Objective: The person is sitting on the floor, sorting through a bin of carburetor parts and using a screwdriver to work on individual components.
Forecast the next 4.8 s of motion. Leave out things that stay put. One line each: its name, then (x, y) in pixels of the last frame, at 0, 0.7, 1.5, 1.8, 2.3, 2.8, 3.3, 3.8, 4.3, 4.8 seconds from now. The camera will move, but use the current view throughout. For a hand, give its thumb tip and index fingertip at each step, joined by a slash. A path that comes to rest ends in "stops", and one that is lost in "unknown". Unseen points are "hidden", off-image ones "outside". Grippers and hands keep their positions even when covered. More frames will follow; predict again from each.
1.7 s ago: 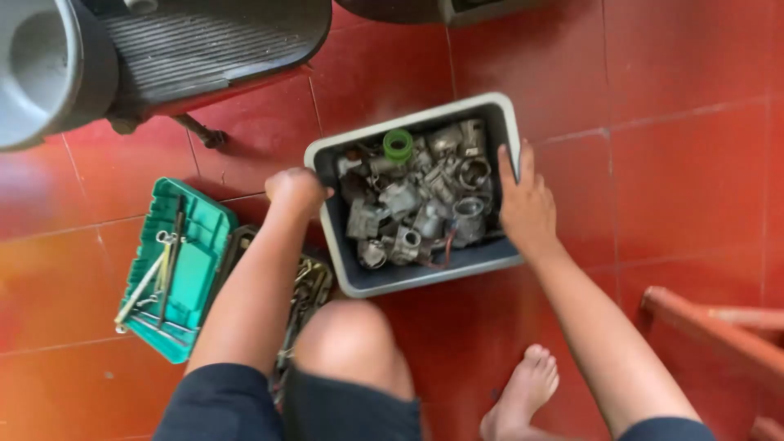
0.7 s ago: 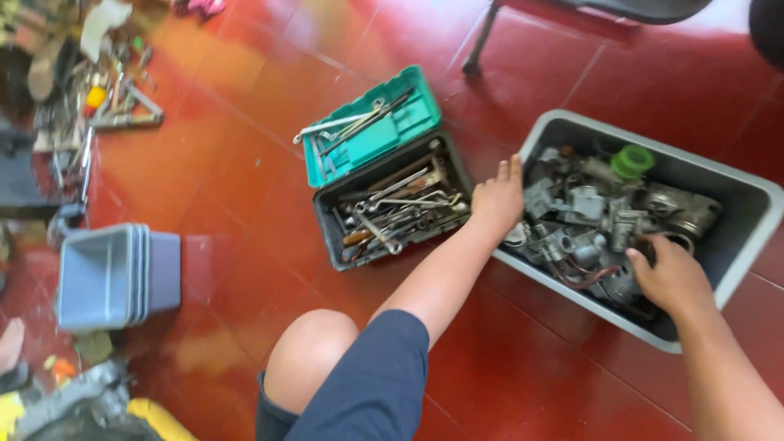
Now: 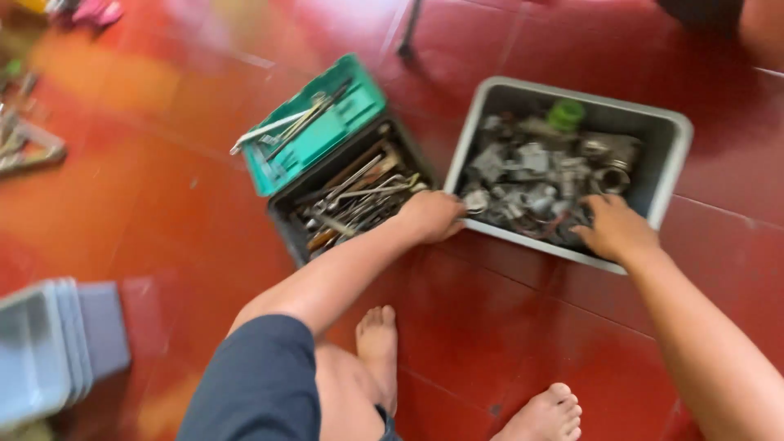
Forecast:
silver metal piston: hidden hidden hidden hidden (598, 212) (535, 188) (518, 174) (510, 171) (528, 201) (519, 203)
left hand: (456, 226)/(453, 217) (500, 235)/(499, 212) (512, 233)/(511, 220) (517, 231)/(520, 206) (507, 199)/(507, 192) (541, 203)/(533, 176) (527, 172)/(505, 160) (511, 169)/(494, 161) (518, 221)/(516, 186) (503, 220)/(506, 185)
right hand: (580, 230)/(587, 203) (540, 231)/(553, 210) (545, 234)/(550, 216) (544, 240)/(555, 218) (613, 185)/(603, 187) (553, 220)/(555, 194) (526, 227)/(541, 196) (546, 223)/(554, 212) (546, 217)/(561, 188) (526, 213)/(547, 184)

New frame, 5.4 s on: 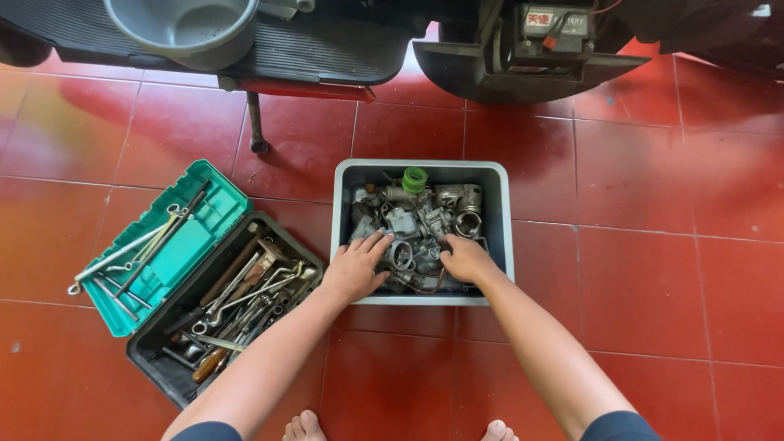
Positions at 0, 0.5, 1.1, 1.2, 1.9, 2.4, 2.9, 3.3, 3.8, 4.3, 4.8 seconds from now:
grey plastic parts bin: (423, 232) (423, 232) (423, 232) (423, 232) (423, 232) (423, 232) (420, 230) (463, 209) (446, 253) (462, 242) (462, 242)
dull grey metal piston: (468, 224) (466, 224) (441, 220) (437, 223) (419, 260) (377, 260) (433, 213) (427, 259) (382, 291) (395, 293) (451, 289)
left hand: (385, 276)/(388, 235) (381, 275)/(385, 237) (451, 258)/(431, 202) (442, 249)/(426, 206) (397, 264)/(408, 225) (395, 249)/(400, 210) (453, 211)/(464, 164) (436, 253)/(444, 206) (422, 302)/(421, 256) (422, 303)/(426, 260) (217, 317)/(208, 300)
right hand: (443, 253)/(445, 242) (458, 237)/(463, 235) (462, 198)/(452, 203) (457, 202)/(447, 208) (438, 269)/(458, 244) (444, 282)/(453, 261) (463, 288)/(470, 270) (475, 267)/(475, 261) (446, 325)/(454, 315) (442, 306)/(462, 270) (440, 271)/(477, 255)

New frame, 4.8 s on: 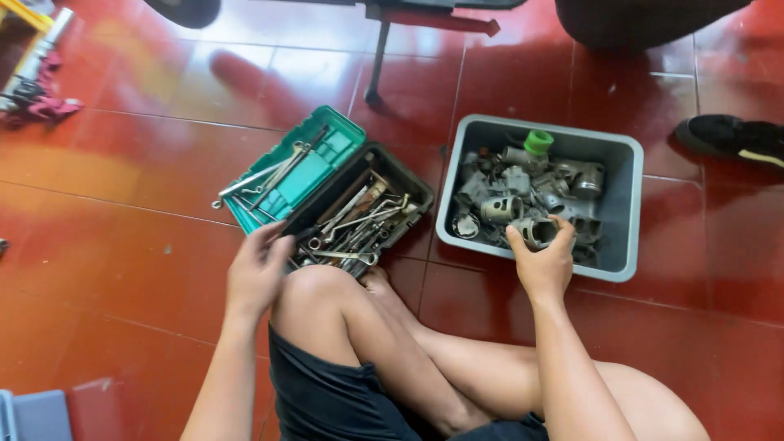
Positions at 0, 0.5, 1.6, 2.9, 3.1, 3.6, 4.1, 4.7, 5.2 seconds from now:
silver metal piston: (500, 209) (500, 209) hidden hidden hidden (509, 222) (531, 231) (594, 222) (688, 217)
dull grey metal piston: (535, 232) (510, 229) (542, 236) (577, 226) (696, 237) (648, 262) (641, 247) stops
left hand: (293, 240)/(284, 225) (292, 260)/(269, 256) (518, 258)/(543, 213) (539, 257)/(537, 222) (508, 262)/(528, 226) (520, 242)/(506, 206) (524, 233)/(511, 216) (489, 236)/(496, 202) (496, 225)/(497, 200)
right hand: (509, 228)/(551, 217) (488, 233)/(525, 213) (540, 261)/(564, 210) (553, 245)/(591, 215) (661, 238)/(715, 229) (627, 268)/(651, 253) (517, 250)/(537, 210) (582, 233)/(615, 211) (669, 224)/(721, 209)

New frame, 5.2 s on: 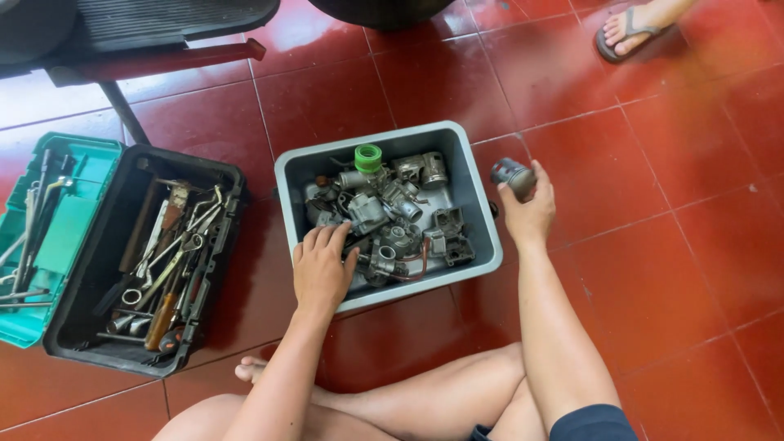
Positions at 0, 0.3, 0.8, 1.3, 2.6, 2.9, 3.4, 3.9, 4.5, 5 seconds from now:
silver metal piston: (514, 178) (495, 186) (478, 194) stops
carburetor with green collar: (364, 174) (364, 174) (364, 174) (364, 174) (364, 174) (364, 174) (357, 202) (398, 233) (377, 232) (373, 231)
left hand: (358, 250)/(348, 225) (362, 248)/(349, 223) (358, 251)/(345, 220) (361, 256)/(348, 229) (354, 263)/(343, 228) (354, 277)/(338, 230) (351, 255)/(338, 236) (387, 263)/(372, 210) (351, 235)/(360, 247) (374, 257)/(344, 232)
right hand: (503, 187)/(535, 161) (480, 203)/(492, 172) (503, 186)/(515, 169) (369, 245)/(369, 198) (430, 228)/(431, 218) (425, 243)/(421, 234) (348, 199)/(372, 179) (427, 222)/(416, 202) (416, 225)/(408, 211) (410, 235)/(414, 212)

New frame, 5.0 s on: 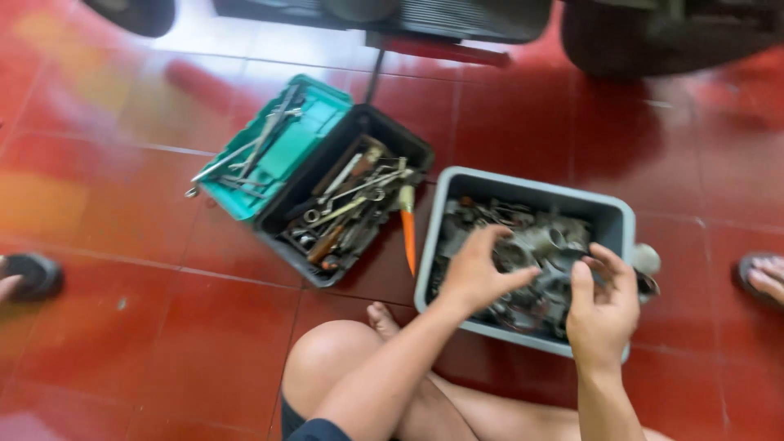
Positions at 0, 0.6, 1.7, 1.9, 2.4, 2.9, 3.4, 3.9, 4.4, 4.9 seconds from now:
carburetor with green collar: (539, 249) (507, 260) (541, 251) (554, 255) (527, 242) (525, 269) (513, 256) (476, 238) (483, 283) (504, 282)
orange-handled paintbrush: (408, 227) (404, 271) (361, 286) (359, 281) (380, 277) stops
left hand: (531, 273)/(505, 236) (539, 283)/(519, 254) (547, 286)/(521, 245) (555, 295)/(519, 255) (535, 283)/(498, 243) (527, 297)/(507, 265) (480, 254)/(484, 245) (441, 250)/(449, 239) (479, 287)/(463, 264) (314, 229)/(301, 224)
right hand: (580, 271)/(595, 252) (402, 277)/(403, 270) (378, 287)/(374, 276) (380, 286)/(375, 279) (397, 277)/(391, 259) (362, 259)/(363, 250) (345, 259)/(345, 241) (406, 258)/(400, 249) (498, 285)/(514, 261) (485, 287)/(520, 262)

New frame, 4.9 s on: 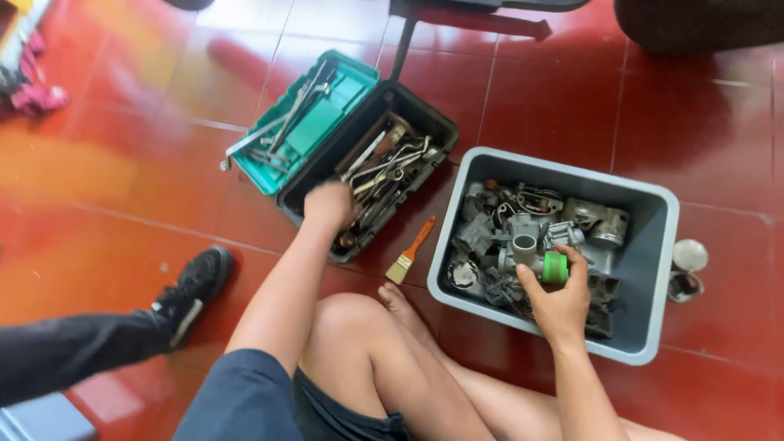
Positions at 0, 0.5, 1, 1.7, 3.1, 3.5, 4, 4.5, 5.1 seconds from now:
carburetor with green collar: (532, 260) (529, 265) (549, 262) (543, 235) (559, 237) (597, 275) (596, 272) (590, 270) (589, 278)
amber-handled screwdriver: (363, 214) (362, 211) (506, 214) (495, 235) (695, 262) (705, 262) (724, 274) (673, 256) (680, 259)
left hand: (354, 209)/(343, 204) (363, 218)/(355, 216) (496, 251)/(498, 235) (530, 230)/(508, 238) (528, 231)/(537, 214) (582, 303)/(603, 239) (561, 296)/(571, 236) (548, 275)/(585, 248) (549, 269)/(588, 266)
right hand: (518, 270)/(558, 248) (519, 269)/(556, 249) (533, 269)/(571, 250) (577, 280)/(591, 275) (629, 293)/(617, 271) (638, 292)/(610, 267) (643, 313)/(631, 249) (620, 297)/(610, 256) (614, 295)/(609, 263)

